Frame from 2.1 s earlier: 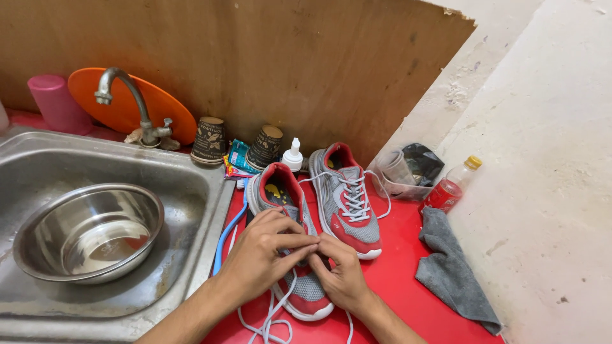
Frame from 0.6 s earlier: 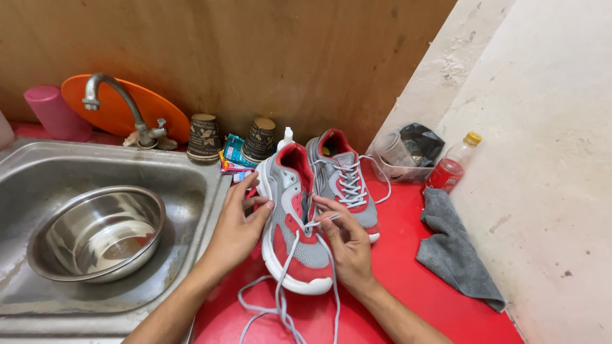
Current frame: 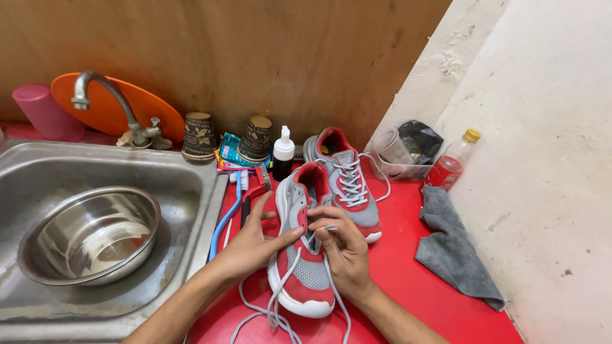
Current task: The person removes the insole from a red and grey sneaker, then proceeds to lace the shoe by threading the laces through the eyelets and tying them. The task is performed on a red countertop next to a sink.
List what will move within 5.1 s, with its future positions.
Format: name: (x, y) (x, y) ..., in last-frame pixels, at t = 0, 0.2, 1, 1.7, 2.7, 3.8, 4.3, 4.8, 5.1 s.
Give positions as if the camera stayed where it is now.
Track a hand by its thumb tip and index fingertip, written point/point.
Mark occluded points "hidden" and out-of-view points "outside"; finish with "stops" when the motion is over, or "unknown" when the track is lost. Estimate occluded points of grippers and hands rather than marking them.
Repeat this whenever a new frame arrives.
red and grey sneaker: (302, 239) (305, 235) (301, 197) (310, 192) (275, 165) (290, 170) (266, 155) (233, 142) (237, 142)
light grey shoelace: (290, 277) (288, 264) (305, 275) (285, 296) (288, 248) (288, 264) (288, 247) (281, 224) (282, 219)
left hand: (299, 230)/(270, 192) (290, 211)/(309, 224) (286, 230)/(274, 169) (293, 240)/(280, 175) (264, 213)/(236, 153) (270, 218)/(247, 161) (251, 206)/(222, 150) (229, 192)/(187, 138) (230, 194)/(188, 140)
right hand: (321, 231)/(310, 229) (331, 227)/(319, 227) (341, 217)/(337, 210) (313, 237)/(309, 243) (380, 187)/(383, 217) (306, 239)/(304, 252) (327, 234)/(331, 250) (350, 205)/(359, 230) (360, 199)/(370, 223)

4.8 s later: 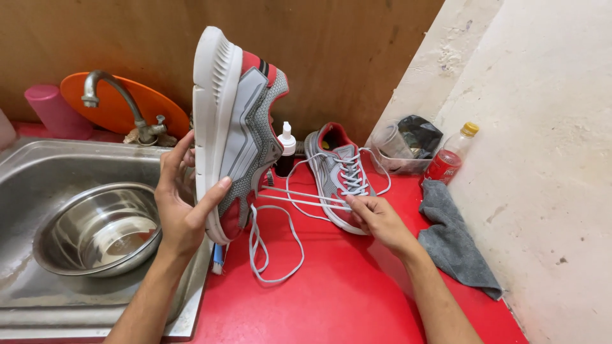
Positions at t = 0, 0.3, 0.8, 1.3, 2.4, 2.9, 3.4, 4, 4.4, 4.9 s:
red and grey sneaker: (234, 134) (238, 134) (221, 130) (223, 127) (250, 141) (296, 166) (296, 170) (252, 152) (271, 163) (290, 184)
light grey shoelace: (282, 215) (283, 210) (285, 198) (288, 196) (335, 191) (305, 230) (290, 255) (370, 194) (334, 203) (310, 248)
left hand: (231, 181)/(191, 130) (232, 184)/(191, 133) (223, 177)/(177, 128) (225, 176)/(180, 127) (242, 192)/(204, 137) (273, 213)/(252, 158) (274, 207)/(262, 158) (237, 190)/(219, 141) (259, 200)/(237, 144) (279, 207)/(269, 158)
right hand: (349, 196)/(358, 220) (359, 190)/(368, 213) (372, 181)/(377, 207) (378, 178)/(386, 205) (451, 171)/(441, 194) (322, 228)/(321, 213) (308, 222)/(314, 236) (471, 176)/(459, 189) (378, 183)/(379, 170) (307, 227)/(312, 246)

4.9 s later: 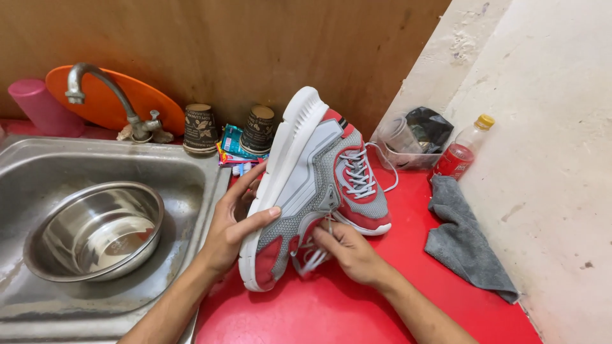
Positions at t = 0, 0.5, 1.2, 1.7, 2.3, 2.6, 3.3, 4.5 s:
red and grey sneaker: (292, 186) (311, 205) (294, 243) (305, 243) stops
light grey shoelace: (314, 253) (361, 226) (349, 231) (346, 241) (351, 243) (353, 244) (324, 249) (323, 236)
left hand: (280, 213)/(268, 158) (283, 206)/(272, 169) (283, 231)/(290, 195) (298, 244)/(313, 218) (306, 241)/(309, 239) (308, 254)/(302, 246) (305, 255)/(299, 251) (304, 229)/(310, 224)
right hand: (311, 230)/(316, 251) (366, 201)/(369, 225) (362, 197)/(370, 208) (350, 196)/(353, 181) (384, 178)/(388, 167) (390, 182)/(411, 170) (319, 237)/(321, 234) (318, 232)/(326, 235)

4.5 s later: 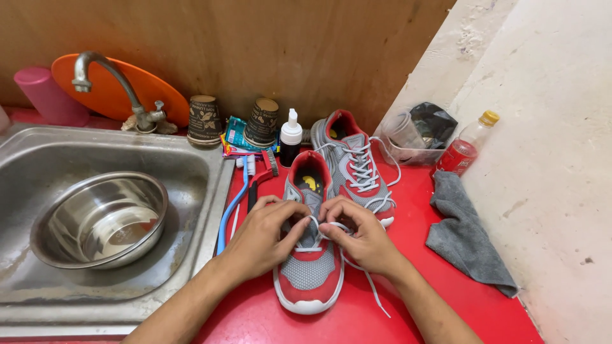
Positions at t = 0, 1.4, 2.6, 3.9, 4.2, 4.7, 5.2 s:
light grey shoelace: (325, 229) (337, 225) (340, 232) (333, 230) (334, 230) (340, 227) (321, 227)
left hand: (306, 222)/(313, 217) (333, 207)/(341, 207) (328, 223)/(342, 214) (323, 211)/(331, 202) (318, 208)/(324, 196) (329, 219)/(333, 206) (321, 200)/(320, 187)
right hand: (320, 225)/(328, 228) (313, 232)/(312, 234) (318, 236)/(310, 234) (311, 242)/(301, 249) (309, 244)/(299, 239) (314, 239)/(308, 232) (306, 254)/(298, 262)

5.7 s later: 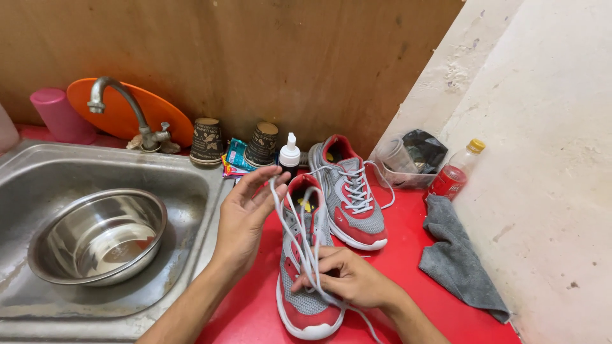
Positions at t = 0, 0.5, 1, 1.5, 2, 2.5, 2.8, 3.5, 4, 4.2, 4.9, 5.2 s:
light grey shoelace: (301, 239) (303, 236) (315, 231) (328, 226) (323, 231) (320, 233) (312, 230) (306, 231) (303, 230) (306, 222) (302, 223) (296, 220)
left hand: (284, 191)/(275, 171) (268, 201)/(275, 172) (275, 193)/(264, 179) (333, 273)/(330, 271) (327, 240)/(324, 245) (322, 222)/(326, 234) (312, 212)/(320, 209) (299, 202)/(311, 203) (296, 198)/(301, 205) (289, 194)/(297, 196) (286, 191)/(296, 192) (277, 183)/(286, 182)
right hand: (307, 277)/(294, 286) (319, 264)/(303, 275) (326, 245)/(310, 262) (335, 235)/(316, 233) (312, 255)/(310, 260) (308, 252)/(296, 264) (305, 259)/(294, 272) (300, 266)/(291, 279) (299, 271)/(288, 279) (378, 210)/(302, 234) (377, 213)/(349, 200) (301, 259)/(307, 258)

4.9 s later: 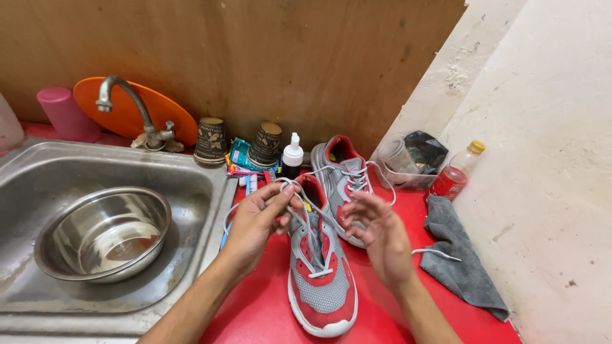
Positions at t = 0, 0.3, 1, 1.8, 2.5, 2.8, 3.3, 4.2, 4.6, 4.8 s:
light grey shoelace: (306, 220) (300, 217) (307, 219) (309, 219) (306, 217) (308, 219) (314, 224) (278, 205) (292, 202) (293, 210)
left hand: (291, 189)/(300, 190) (282, 180)/(290, 180) (328, 231)/(315, 251) (320, 219)/(308, 243) (320, 219)/(314, 243) (322, 219)/(317, 245) (322, 220)/(327, 239) (240, 162)/(253, 154) (289, 188)/(295, 177) (322, 237)/(320, 246)
right hand: (380, 210)/(352, 198) (304, 255)/(311, 255) (317, 241)/(311, 245) (315, 241)/(306, 247) (306, 261)/(296, 264) (307, 262)/(298, 270) (312, 254)/(302, 275) (300, 267)/(299, 246) (309, 251)/(307, 251) (315, 241)/(313, 246)

